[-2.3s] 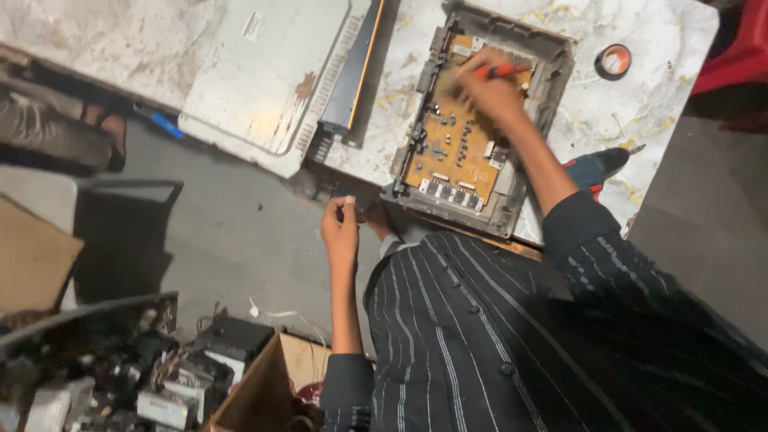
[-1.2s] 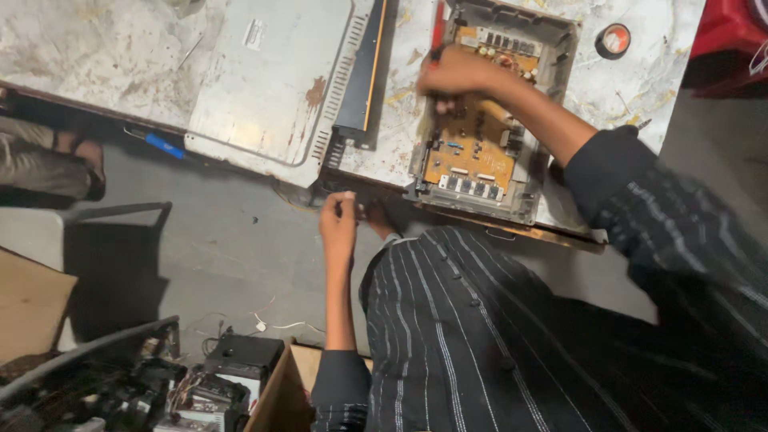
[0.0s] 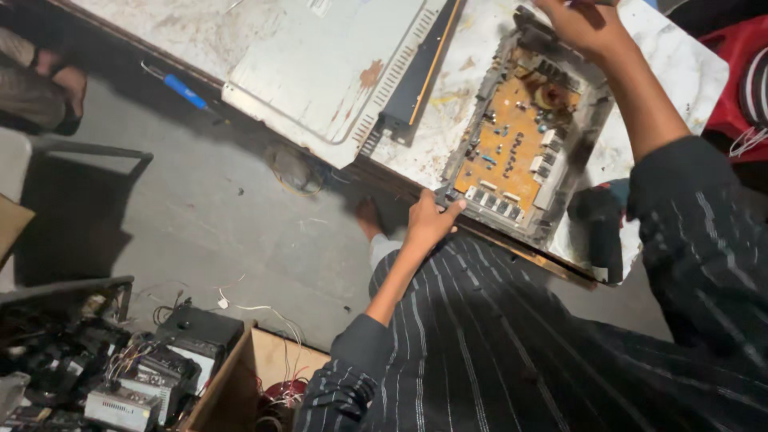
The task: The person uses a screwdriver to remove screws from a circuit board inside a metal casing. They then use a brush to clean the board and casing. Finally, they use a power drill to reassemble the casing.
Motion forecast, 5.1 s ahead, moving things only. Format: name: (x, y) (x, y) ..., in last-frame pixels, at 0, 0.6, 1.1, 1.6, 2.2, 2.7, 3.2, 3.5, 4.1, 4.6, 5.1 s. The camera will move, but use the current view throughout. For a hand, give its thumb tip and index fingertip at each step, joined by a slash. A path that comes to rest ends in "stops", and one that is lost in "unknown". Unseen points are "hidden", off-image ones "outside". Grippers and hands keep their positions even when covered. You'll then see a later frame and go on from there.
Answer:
red-handled paintbrush: (586, 2) (633, 17) (670, 29) (719, 70) outside (661, 69) (640, 71) (619, 96) (620, 49) (604, 109) (714, 15)
metal casing with circuit board: (523, 134) (528, 131) (553, 105) (583, 112) (601, 117) (595, 121) (592, 123) (573, 132) (592, 124) (575, 130) (587, 117)
left hand: (464, 201)/(440, 204) (451, 206)/(427, 206) (471, 198)/(464, 190) (471, 203)/(457, 154) (481, 208)/(498, 165) (479, 198)/(498, 156) (480, 202)/(505, 156) (488, 200)/(510, 153) (495, 198)/(497, 143) (492, 200)/(497, 154) (471, 197)/(479, 162)

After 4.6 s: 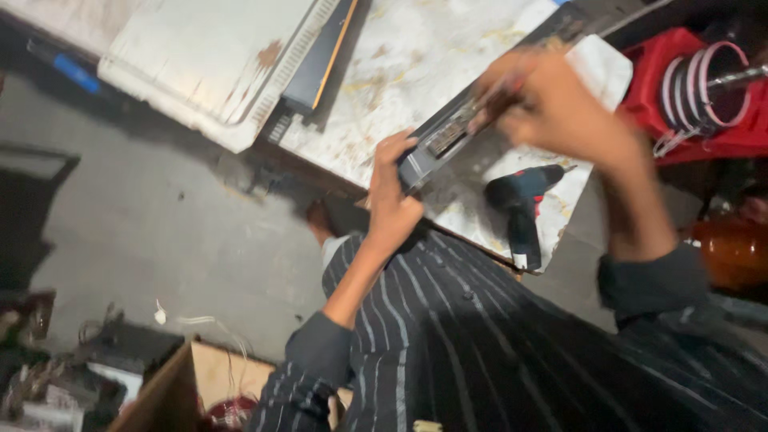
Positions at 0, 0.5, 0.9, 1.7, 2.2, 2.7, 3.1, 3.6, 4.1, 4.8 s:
red-handled paintbrush: (502, 91) (606, 7) (609, 61) (548, 44) (552, 10) (601, 90) (562, 170) (466, 132) (486, 108) (507, 105)
metal casing with circuit board: (474, 110) (519, 89) (531, 82) (510, 96) (513, 94) (521, 90) (498, 104) (471, 114) (464, 106) (466, 93)
left hand: (414, 189)/(411, 141) (394, 188)/(394, 149) (394, 189)/(392, 154) (395, 194)/(397, 154) (402, 189)/(399, 151) (391, 164)/(359, 109) (328, 168)/(320, 156) (329, 163)/(328, 160) (335, 139)/(323, 158) (139, 141)/(162, 155)
right hand: (504, 117)/(482, 103) (588, 7)/(606, 11) (580, 40)/(577, 55) (545, 27)/(542, 39) outside (564, 75)/(563, 88) (533, 156)/(532, 162) (447, 139)/(458, 144) (455, 116)/(457, 126) (495, 105)/(510, 106)

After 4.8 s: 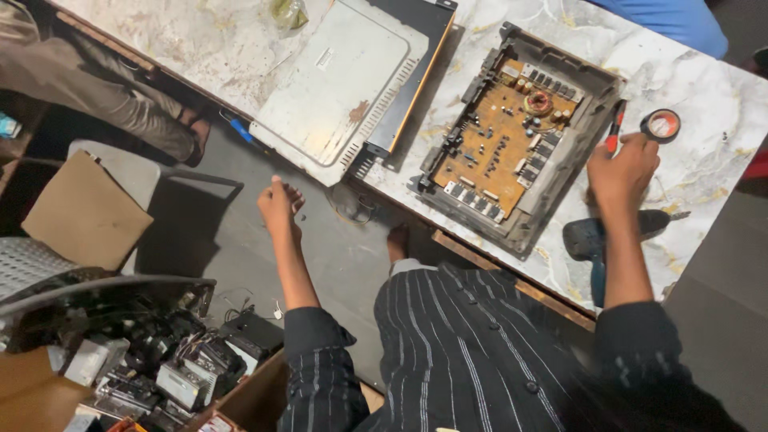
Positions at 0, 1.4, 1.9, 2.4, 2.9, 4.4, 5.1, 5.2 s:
grey vented metal cover: (340, 88) (462, 86) (520, 144) (511, 145) (525, 141) (517, 138) (507, 138) (507, 139)
left hand: (273, 173)/(287, 184) (373, 158)/(365, 131) (440, 193)/(433, 182) (433, 201)/(423, 186) (446, 203)/(430, 176) (422, 199)/(419, 179) (413, 195)/(394, 190) (410, 192)/(391, 187)
right hand: (600, 141)/(619, 142) (488, 196)/(499, 180) (531, 235)/(535, 230) (524, 238)/(529, 232) (544, 239)/(550, 228) (531, 234)/(540, 230) (508, 204)/(531, 193) (532, 217)/(564, 207)

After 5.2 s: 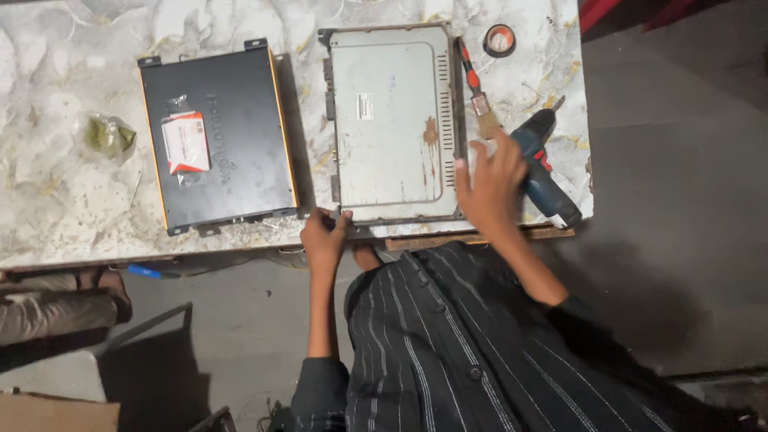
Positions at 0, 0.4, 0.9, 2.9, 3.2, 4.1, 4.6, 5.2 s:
grey vented metal cover: (394, 125) (410, 119) stops
blue cordless drill: (538, 156) (522, 155) (557, 142) (561, 176) (534, 167) (556, 249) (589, 275) (623, 234)
black amplifier with orange sides: (218, 138) (218, 138) (218, 138) (253, 146) (266, 153) (216, 144) (183, 118) (189, 127)
left hand: (347, 214)/(328, 220) (378, 227)/(360, 236) (380, 202)/(365, 211) (278, 224)/(284, 239) (293, 228)/(302, 237) (268, 216)/(283, 231) (246, 186)/(255, 204) (242, 193)/(254, 211)
right hand: (459, 170)/(477, 145) (514, 194)/(545, 136) (544, 167)/(574, 130) (569, 188)/(556, 178) (540, 184)/(528, 179) (520, 263)/(533, 243) (564, 274)/(564, 262) (593, 238)/(588, 229)

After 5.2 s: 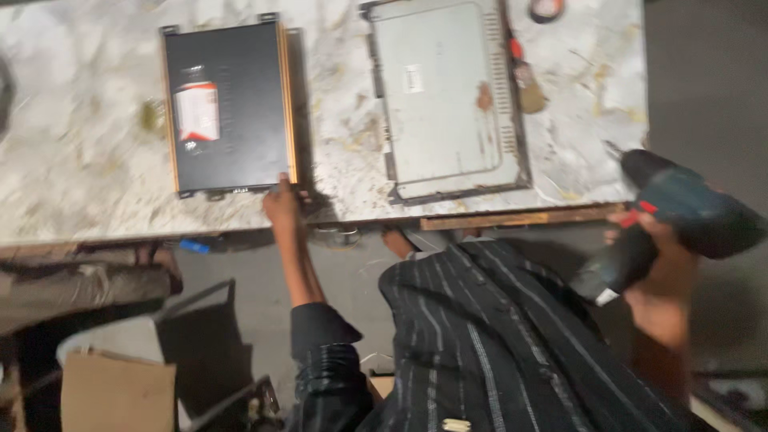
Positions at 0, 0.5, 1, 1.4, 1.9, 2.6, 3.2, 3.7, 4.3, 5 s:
blue cordless drill: (678, 216) (671, 163) (678, 161) (684, 168) (690, 204) (680, 229) (709, 222) (628, 255) (624, 255) (611, 222)
black amplifier with orange sides: (230, 108) (251, 125) (273, 93) (293, 78) (264, 103) (263, 124) stops
left hand: (279, 173)/(291, 191) (291, 192)/(296, 213) (331, 99)/(348, 108) (370, 46)/(385, 47) (331, 156)/(342, 157) (506, 176)/(513, 164) (527, 181)/(527, 174) (519, 175)/(525, 179) (515, 182)/(518, 194) (509, 182)/(519, 183)
right hand: (643, 220)/(637, 210) (640, 180)/(640, 171) (650, 189)/(656, 180) (650, 214)/(661, 190) (654, 214)/(651, 202) (642, 234)/(638, 224) (666, 232)/(661, 222) (604, 270)/(641, 246) (601, 281)/(618, 257) (602, 251)/(624, 220)

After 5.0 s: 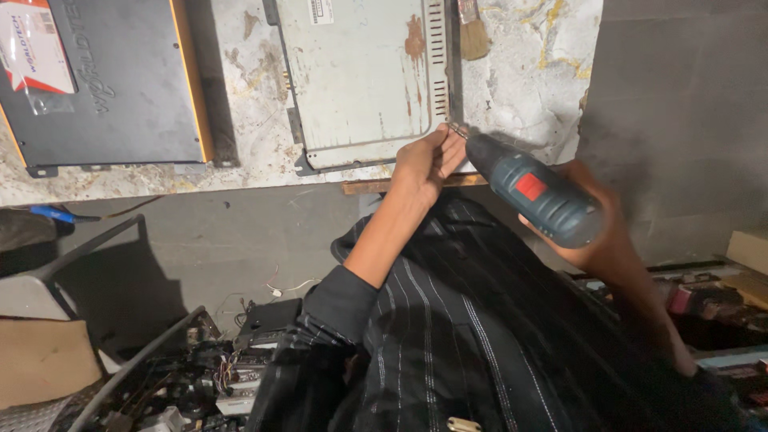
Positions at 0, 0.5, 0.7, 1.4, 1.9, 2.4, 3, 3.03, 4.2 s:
blue cordless drill: (534, 192) (528, 173) (534, 157) (559, 117) (557, 116) (566, 119) (569, 118) (568, 118) (601, 165)
small screw: (451, 125) (455, 123) (457, 123) (461, 115) (465, 114) (471, 114) (474, 114) (472, 114) hidden
left hand: (443, 127)/(454, 128) (443, 144)/(460, 128) (445, 143)/(460, 127) (435, 138)/(452, 119) (452, 116)/(438, 65) (456, 118)/(442, 64) (459, 118)/(443, 65) (459, 118)/(444, 65) (449, 112)/(427, 69)
right hand: (521, 221)/(546, 191) (521, 207)/(543, 174) (528, 197)/(544, 162) (539, 169)/(541, 131) (555, 168)/(552, 121) (562, 167)/(555, 129) (570, 170)/(567, 133) (569, 171)/(565, 133) (566, 207)/(575, 183)

